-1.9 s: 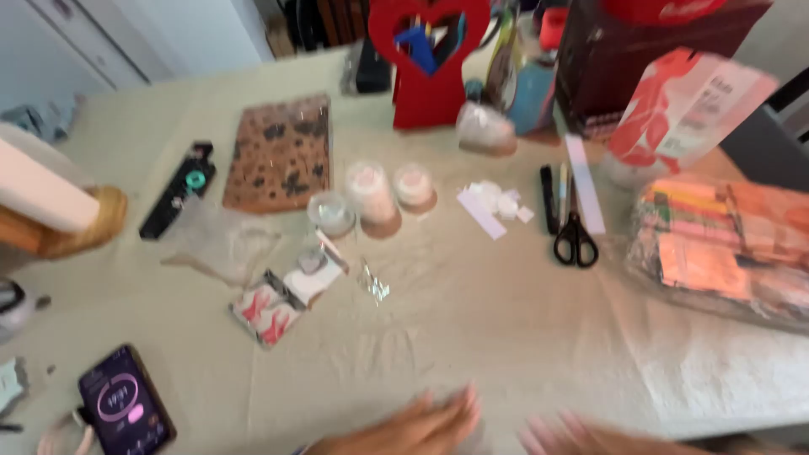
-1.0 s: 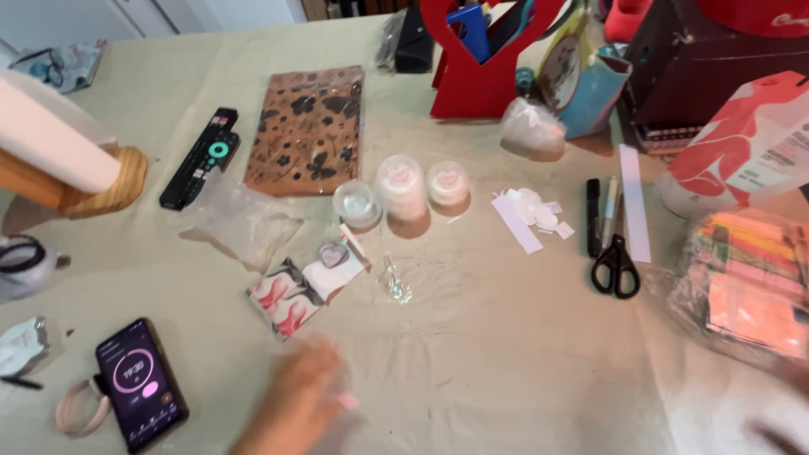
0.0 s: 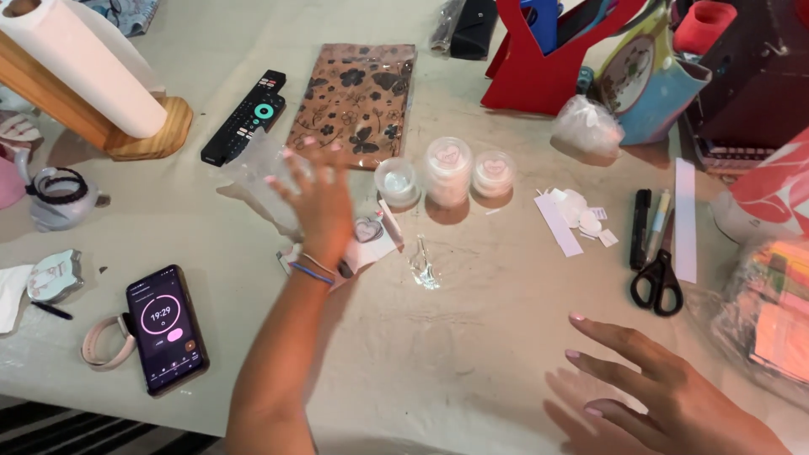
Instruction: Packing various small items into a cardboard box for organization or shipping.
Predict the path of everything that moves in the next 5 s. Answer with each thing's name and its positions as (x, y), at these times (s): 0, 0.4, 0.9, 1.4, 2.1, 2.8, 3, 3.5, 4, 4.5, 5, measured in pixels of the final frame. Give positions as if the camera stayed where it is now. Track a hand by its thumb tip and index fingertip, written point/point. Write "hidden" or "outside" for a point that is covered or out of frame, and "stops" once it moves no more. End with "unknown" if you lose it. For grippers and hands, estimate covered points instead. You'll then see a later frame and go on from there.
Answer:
empty clear plastic bag: (263, 181) (242, 176) (255, 191) stops
round red tin base: outside outside outside outside outside (556, 265) (528, 285) (522, 259) stops
round red tin lid with white lettering: outside outside outside outside outside (552, 254) (528, 270) (524, 242) stops
stack of small plastic cups with heart label: (447, 171) (447, 171) (447, 171) (447, 171) (447, 171) (447, 171) (447, 171) (447, 171) (460, 164) (460, 160) (465, 150)
stack of small plastic cups with heart label: (493, 176) (493, 176) (493, 176) (493, 176) (493, 176) (493, 176) (493, 176) (493, 176) (486, 166) (509, 153) (505, 142)
left hand: (347, 219)/(342, 153) (290, 198)/(269, 184) (477, 240)/(484, 202) (681, 180)/(714, 124) outside/(777, 17) (533, 238)/(510, 211) (503, 272)/(480, 238) (456, 227)/(449, 205) (458, 201)/(434, 150) (468, 190)/(435, 172) (482, 182)/(437, 171)
right hand: (593, 410)/(570, 360) (578, 361)/(557, 312) (630, 292)/(625, 244) (800, 163)/outside outside (645, 277)/(626, 247) (600, 279)/(590, 248) (587, 251)/(586, 219) (480, 193)/(488, 147) (501, 173)/(522, 128) (505, 167)/(498, 88)

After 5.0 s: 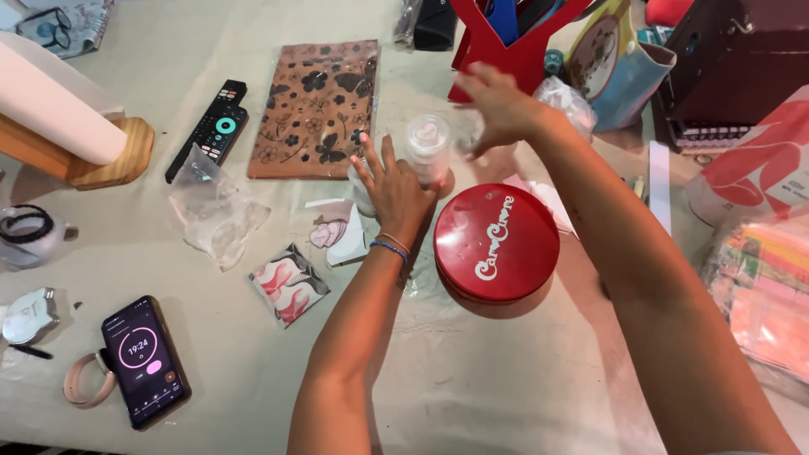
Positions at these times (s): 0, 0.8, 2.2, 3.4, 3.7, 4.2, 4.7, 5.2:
round red tin base: (496, 258) (496, 258) (464, 246) (473, 252) (471, 253) (467, 280) stops
round red tin lid with white lettering: (497, 240) (497, 240) (463, 216) (445, 205) (372, 211) (353, 267) (361, 269) (361, 270)
stack of small plastic cups with heart label: (427, 145) (438, 141) (448, 123) stops
stack of small plastic cups with heart label: (466, 134) (494, 116) stops
red yarn bundle: hidden hidden hidden (457, 243) (457, 243) (457, 243) (437, 226) (475, 224)
left hand: (448, 177)/(400, 169) (443, 170)/(414, 160) (442, 277)/(431, 217) (431, 261)/(405, 226) (339, 222)/(332, 208) (319, 241)/(324, 216) (329, 242)/(332, 218) (330, 241)/(331, 219)
right hand: (468, 161)/(455, 76) (494, 134)/(492, 92) (527, 233)/(520, 203) (505, 247)/(510, 222) (532, 244)/(529, 209) (483, 270)/(471, 227) (442, 234)/(448, 219) (484, 213)/(473, 200)

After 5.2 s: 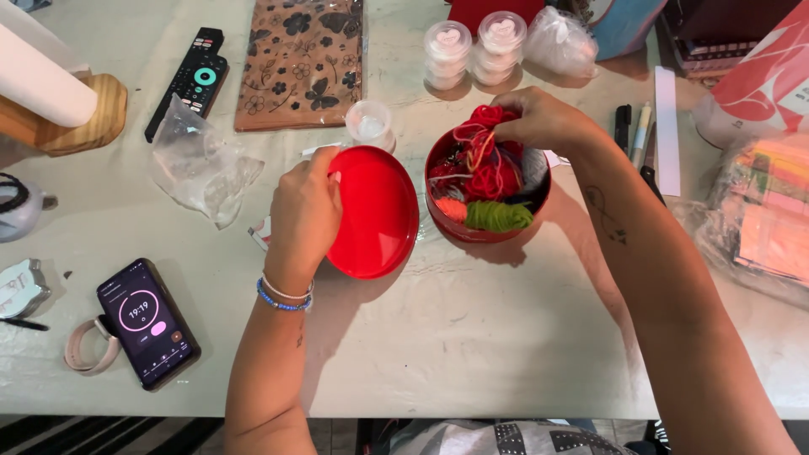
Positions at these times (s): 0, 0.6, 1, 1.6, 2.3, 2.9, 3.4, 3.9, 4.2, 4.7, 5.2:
round red tin base: (487, 185) (487, 185) (487, 185) (487, 185) (499, 192) (499, 195) (496, 189) (494, 190) (491, 187) (450, 170) (428, 157)
round red tin lid with white lettering: (368, 211) (365, 212) (362, 207) (464, 155) (492, 161) (470, 147) (493, 169) (492, 172) (490, 171) (447, 150) (424, 133)
small clear plastic cup: (369, 125) (369, 125) (369, 125) (369, 125) (369, 125) (369, 125) (369, 125) (377, 122) (404, 73) (407, 65) (407, 65)
red yarn bundle: (485, 149) (454, 156) (452, 158) hidden hidden hidden hidden hidden hidden hidden hidden
green yarn bundle: (498, 216) (498, 216) (485, 191) hidden hidden (500, 210) hidden hidden hidden hidden hidden
white paper with heart stickers: (337, 175) (337, 175) (337, 175) (337, 175) (337, 175) (337, 175) (337, 175) (337, 175) (337, 175) (354, 176) (314, 156)
left hand: (336, 174)/(335, 151) (332, 175)/(331, 152) (327, 171)/(324, 149) (474, 195)/(475, 194) (541, 225)/(537, 191) (504, 196)/(488, 153) (538, 229)/(540, 203) (372, 129)/(375, 119) (398, 93)/(399, 67) (372, 207)/(365, 156) (335, 181)/(325, 152)
right hand: (493, 141)/(480, 128) (459, 173)/(460, 141) (493, 210)/(486, 183) (532, 152)/(523, 143) (534, 161)/(559, 113) (522, 187)/(518, 146) (526, 167)/(528, 130) (521, 244)/(514, 149) (526, 238)/(514, 149) (475, 217)/(483, 127) (452, 202)/(457, 119)

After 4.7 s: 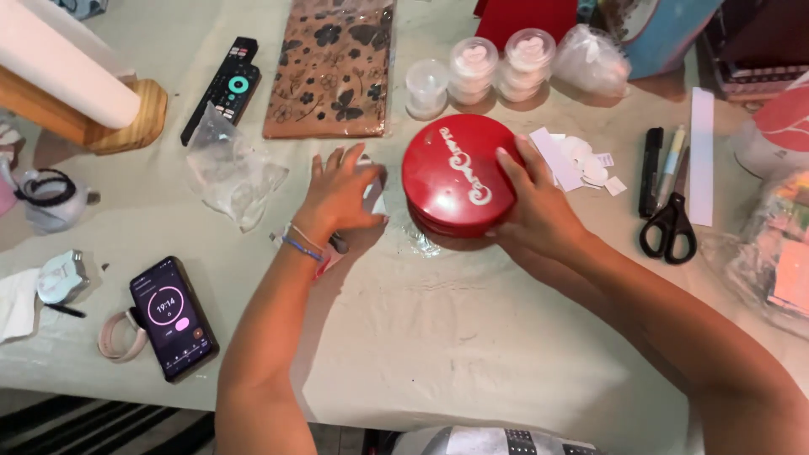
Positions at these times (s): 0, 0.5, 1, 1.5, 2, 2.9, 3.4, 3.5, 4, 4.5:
round red tin base: (464, 190) (444, 174) (432, 169) (415, 167) stops
round red tin lid with white lettering: (463, 169) (442, 151) (428, 149) (420, 147) stops
white paper with heart stickers: (370, 190) (331, 169) (319, 171) stops
maroon cardboard box: (758, 32) (758, 32) (758, 32) (758, 32) (758, 32) outside outside outside outside (590, 177)
maroon cardboard box lid: hidden hidden hidden hidden hidden outside outside outside outside (622, 124)
left hand: (387, 220)/(382, 169) (353, 192)/(345, 163) (302, 182)/(291, 172) (306, 181)/(289, 160) (535, 149)/(534, 135) outside outside outside (664, 129)/(646, 104) (607, 244)/(556, 236)
right hand: (487, 238)/(499, 149) (465, 221)/(475, 140) (449, 216)/(459, 138) (469, 213)/(480, 138) (778, 24)/(786, 17) outside outside outside outside (701, 166)/(662, 120)

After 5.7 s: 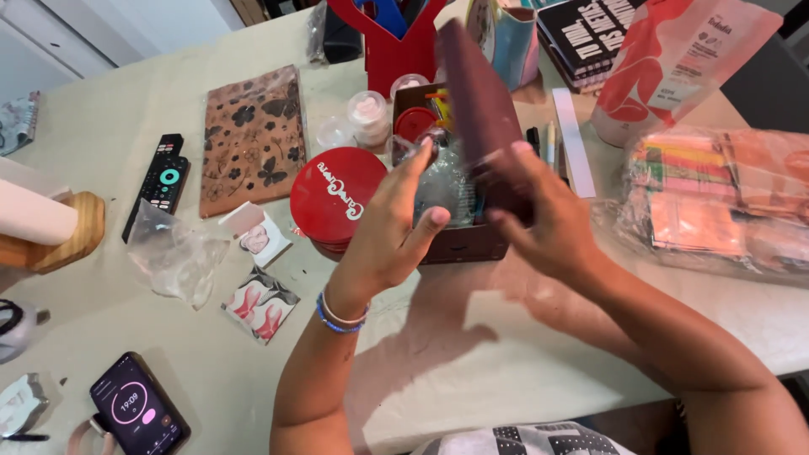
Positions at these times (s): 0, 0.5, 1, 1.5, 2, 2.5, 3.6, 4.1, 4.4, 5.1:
maroon cardboard box lid: (484, 120) (554, 157) (552, 144) stops
flat clear packet of sticker sheets: hidden (480, 148) (480, 148) (480, 148) (480, 148) (479, 131) (527, 59) (676, 71) (728, 162) (713, 166)
bunch of striped paper bag and crinkled plastic bag: (442, 177) (442, 177) (442, 177) (439, 163) (455, 161) (455, 158) (411, 154) (456, 145) (456, 148) (300, 137)
left hand: (451, 218)/(425, 142) (445, 239)/(427, 180) (460, 241)/(438, 140) (442, 227)/(415, 144) (488, 214)/(428, 159) (463, 219)/(438, 134) (414, 202)/(390, 127) (453, 194)/(438, 119) (441, 189)/(441, 117) (299, 161)/(265, 120)
right hand: (496, 211)/(517, 148) (585, 224)/(583, 237) (442, 212)/(437, 129) (456, 178)/(447, 147) (506, 190)/(514, 184) (505, 189)/(488, 172) (546, 74)/(550, 101) (702, 96)/(714, 112) (719, 177)/(716, 168) (538, 187)/(528, 141)

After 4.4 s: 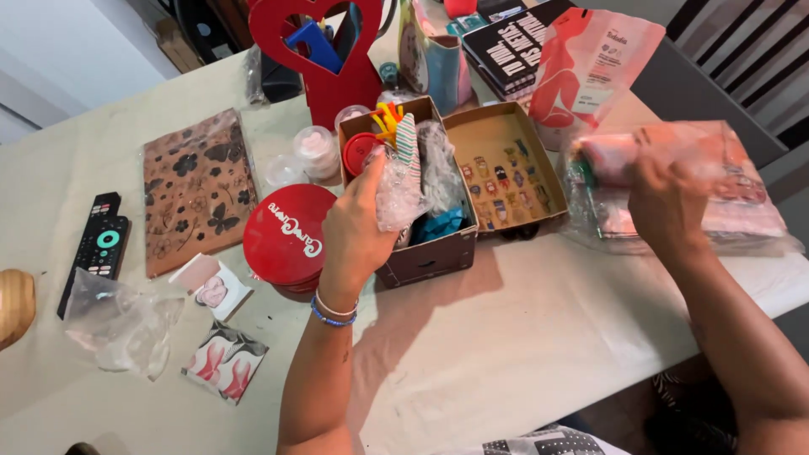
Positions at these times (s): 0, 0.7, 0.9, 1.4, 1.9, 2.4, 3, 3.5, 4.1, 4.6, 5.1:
bunch of striped paper bag and crinkled plastic bag: (398, 179) (241, 189) (262, 208) (256, 224) stops
clear jar with red cap: (362, 154) (362, 154) (362, 154) (362, 154) (362, 154) (346, 161) (367, 174) (386, 168) (641, 118) (645, 140) (628, 142)
left hand: (392, 219)/(380, 150) (240, 214)/(196, 178) (271, 240)/(259, 196) (338, 271)/(274, 191) (352, 236)/(301, 176) (348, 220)/(314, 173) (357, 198)/(355, 181) (388, 206)/(358, 173) (407, 220)/(390, 186) (398, 210)/(382, 183) (355, 212)/(355, 187)
right hand: (641, 172)/(637, 164) (483, 205)/(466, 163) (450, 193)/(443, 161) (437, 200)/(442, 170) (410, 189)/(412, 149) (382, 183)/(356, 128) (426, 183)/(405, 126) (418, 173)/(416, 134) (615, 142)/(650, 91) (627, 140)/(675, 91) (441, 175)/(432, 165)

